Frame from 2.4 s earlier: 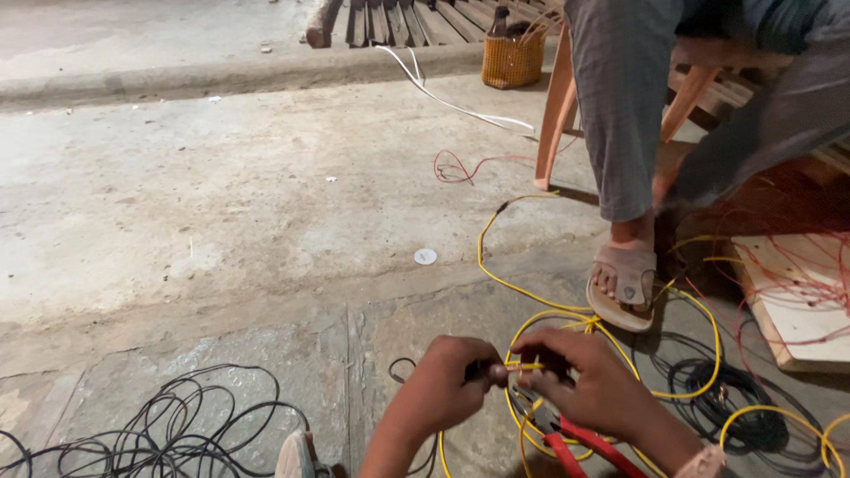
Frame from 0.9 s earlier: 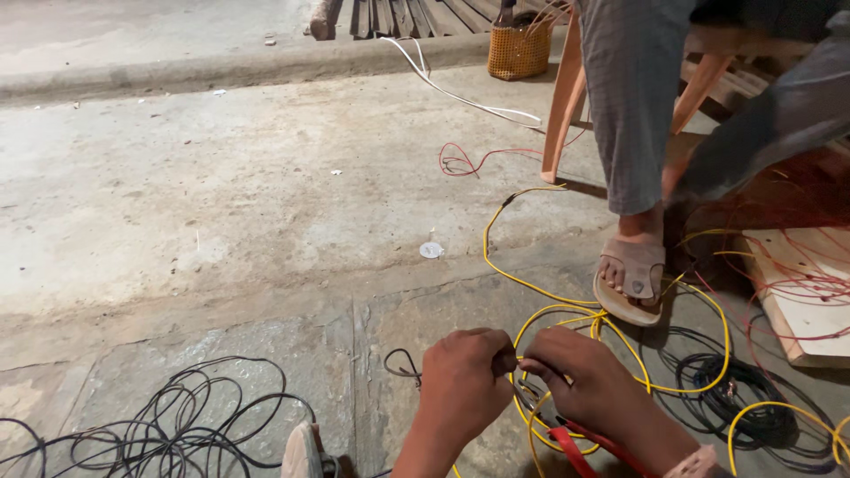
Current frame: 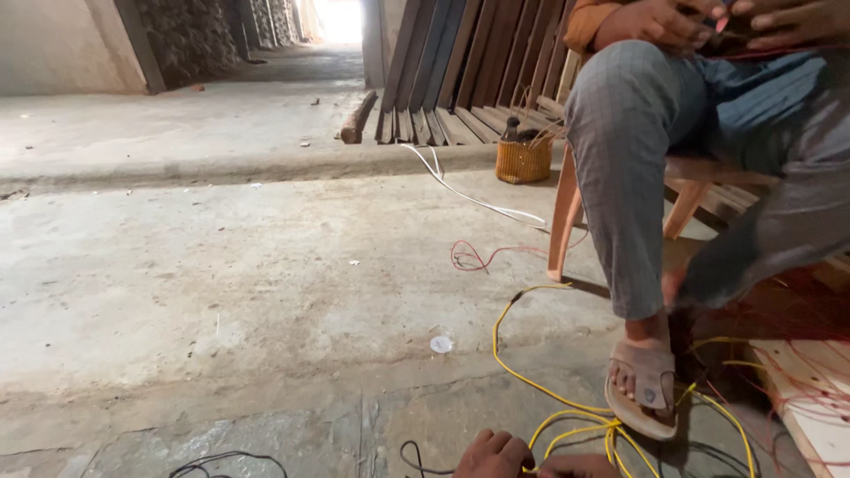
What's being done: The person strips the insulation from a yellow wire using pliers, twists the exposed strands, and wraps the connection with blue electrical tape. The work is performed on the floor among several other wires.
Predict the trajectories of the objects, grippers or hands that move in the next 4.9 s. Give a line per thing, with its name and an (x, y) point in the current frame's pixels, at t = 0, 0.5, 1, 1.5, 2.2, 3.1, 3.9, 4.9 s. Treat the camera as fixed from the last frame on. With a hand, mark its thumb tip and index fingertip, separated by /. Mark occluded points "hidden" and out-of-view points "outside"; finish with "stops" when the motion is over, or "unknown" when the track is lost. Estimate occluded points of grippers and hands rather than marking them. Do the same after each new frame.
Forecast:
black wire being spliced: (408, 449) (403, 458) (398, 470) (398, 463) (390, 474) (393, 459) (390, 468) (385, 470)
left hand: (523, 470)/(523, 465) outside/(512, 474) outside outside outside outside (525, 473)/(521, 476) outside/(521, 477)

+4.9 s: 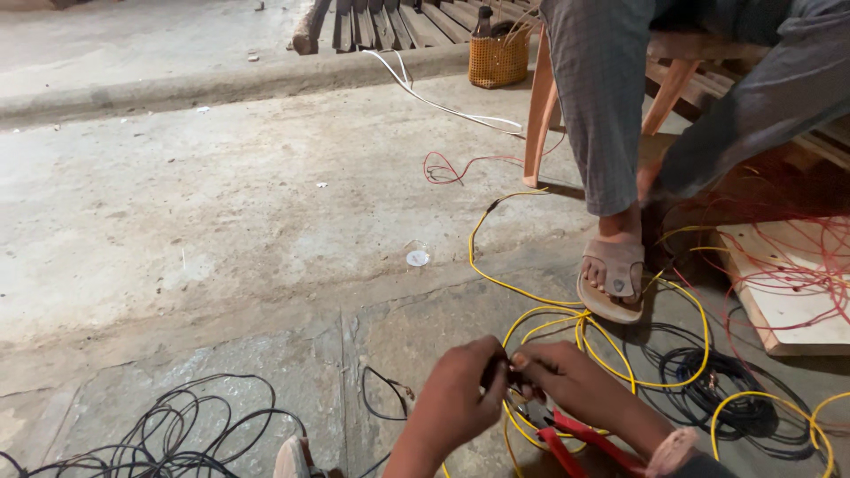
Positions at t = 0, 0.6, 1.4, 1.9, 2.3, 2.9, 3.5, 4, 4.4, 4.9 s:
black wire being spliced: (368, 372) (365, 362) (374, 354) (373, 362) (375, 355) (376, 360) (369, 365) stops
left hand: (505, 370)/(500, 366) (487, 380)/(496, 368) (488, 374)/(501, 363) (480, 374)/(495, 352) (488, 375)/(497, 365) (499, 366)/(498, 359) (485, 369)/(492, 360) (491, 373)/(494, 368) (491, 364)/(491, 356) (484, 364)/(483, 361)
right hand: (514, 368)/(521, 384) (513, 380)/(519, 374) (519, 368)/(522, 377) (519, 358)/(510, 354) (517, 374)/(513, 373) (512, 371)/(514, 387) (510, 374)/(512, 376) (512, 375)/(508, 375) (507, 367)/(500, 367) (513, 372)/(511, 360)

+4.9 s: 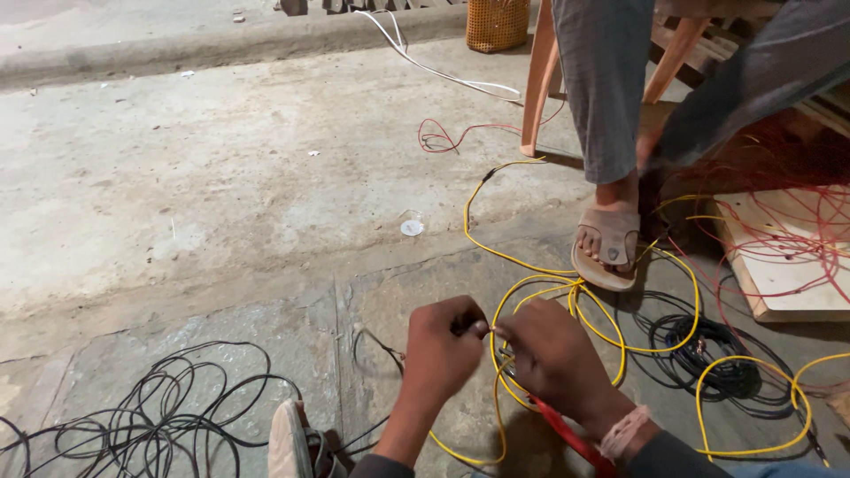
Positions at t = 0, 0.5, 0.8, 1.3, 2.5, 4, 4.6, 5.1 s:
yellow wire being spliced: (494, 329) (509, 338) (494, 328) (498, 329) (478, 325) (499, 294) (491, 292) (475, 369)
left hand: (479, 329)/(479, 326) (489, 335)/(491, 331) (480, 335)/(485, 327) (482, 337)/(475, 337) (456, 324)/(452, 325) (482, 306)/(480, 300) (469, 307)/(468, 293) (454, 319)/(459, 298)
right hand: (508, 337)/(507, 325) (512, 329)/(514, 352) (504, 334)/(507, 331) (501, 335)/(505, 351) (495, 317)/(487, 319) (509, 315)/(491, 311) (492, 337)/(482, 332) (514, 322)/(494, 310)

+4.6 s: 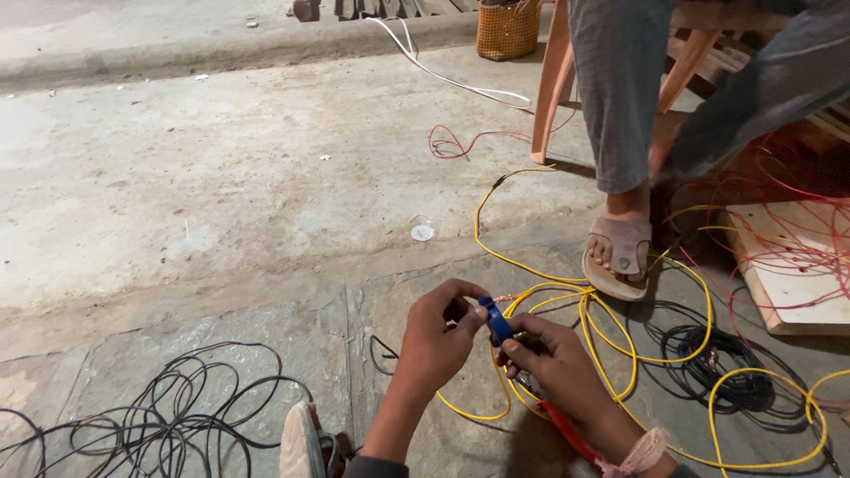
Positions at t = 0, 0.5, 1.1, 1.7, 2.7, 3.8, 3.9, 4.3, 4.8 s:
yellow wire being spliced: (503, 299) (487, 376) (509, 299) (530, 318) (509, 402) (503, 466) (502, 474) (525, 415) (506, 466)
blue electrical tape roll: (501, 328) (504, 317) (489, 317) (513, 295) (511, 332) (509, 340) (512, 340) (518, 348) (513, 340)
black wire being spliced: (375, 341) (365, 328) (377, 331) (388, 315) (368, 330) (381, 338) (377, 339) (393, 333) (378, 336)
left hand: (482, 314)/(481, 299) (467, 326)/(472, 305) (479, 316)/(470, 299) (484, 334)/(494, 314) (490, 324)/(473, 315) (480, 330)/(481, 321) (475, 336)/(477, 328) (487, 344)/(488, 339) (482, 325)/(479, 324)
right hand: (504, 344)/(494, 339) (528, 329)/(506, 317) (495, 339)/(521, 303) (533, 335)/(514, 302) (523, 331)/(509, 336) (502, 343)/(504, 352) (506, 352)/(509, 352) (517, 368)/(525, 350) (512, 343)/(517, 339)

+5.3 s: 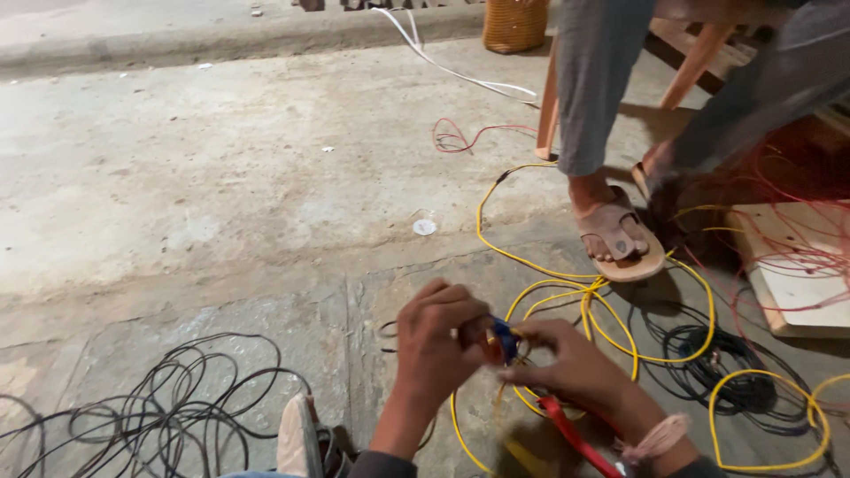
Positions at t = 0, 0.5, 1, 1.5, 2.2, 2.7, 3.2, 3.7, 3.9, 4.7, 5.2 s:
yellow wire being spliced: (502, 392) (511, 462) (516, 413) (510, 467) (518, 408) (556, 432) (568, 420) (545, 342) (541, 325) (505, 343) (531, 332)
blue electrical tape roll: (498, 341) (532, 329) (514, 346) (531, 325) (513, 342) (528, 336) (522, 327) (512, 326) (538, 352) (477, 335) (533, 369)
black wire being spliced: (388, 327) (380, 328) (390, 330) (390, 333) (383, 335) (392, 368) (386, 353) (393, 357) (393, 352) (385, 368) (392, 347)
left hand: (478, 329)/(484, 319) (493, 311)/(488, 310) (505, 326)/(496, 324) (504, 306)/(496, 308) (497, 321)/(493, 314) (530, 362)/(534, 357) (534, 352)/(513, 311) (515, 319)/(496, 307) (520, 319)/(510, 304) (489, 293)/(479, 339) (521, 299)/(515, 332)
right hand: (507, 366)/(499, 334) (532, 322)/(542, 329) (526, 360)/(511, 338) (519, 322)/(540, 310) (524, 334)/(519, 345) (545, 346)/(523, 324) (534, 331)/(525, 327) (536, 331)/(532, 320) (540, 331)/(530, 310) (506, 339)/(507, 333) (535, 327)/(527, 320)

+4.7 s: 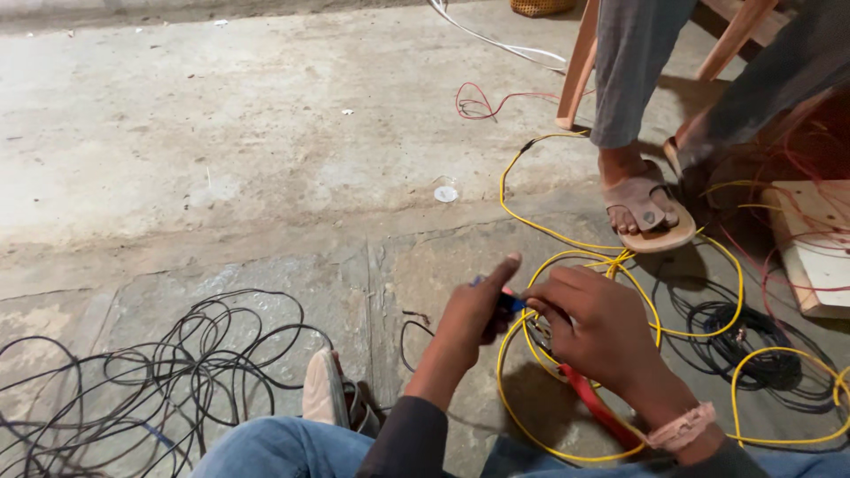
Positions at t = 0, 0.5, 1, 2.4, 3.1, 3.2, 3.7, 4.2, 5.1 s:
yellow wire being spliced: (531, 307) (556, 299) (572, 289) (565, 293) (547, 298) (549, 300) (571, 281) (570, 288) (568, 275)
blue electrical tape roll: (499, 300) (556, 336) (553, 280) (563, 328) (509, 276) (523, 293) (537, 262) (553, 326) (530, 260)
black wire being spliced: (409, 327) (417, 305) (434, 317) (430, 319) (430, 319) (430, 319) (430, 319) (441, 327) (457, 330)
left hand: (514, 259)/(501, 305) (548, 266)/(538, 299) (563, 282)/(557, 279) (546, 280)/(518, 268) (526, 260)/(518, 298) (537, 270)/(523, 305) (517, 248)/(540, 276) (544, 288)/(554, 289) (510, 237)/(535, 297)
right hand: (533, 303)/(534, 297) (561, 293)/(552, 287) (569, 285)/(571, 288) (572, 295)/(572, 284) (553, 305)/(561, 296) (556, 303)/(565, 295) (579, 285)/(584, 279) (581, 287)/(586, 281) (578, 279)/(585, 275)

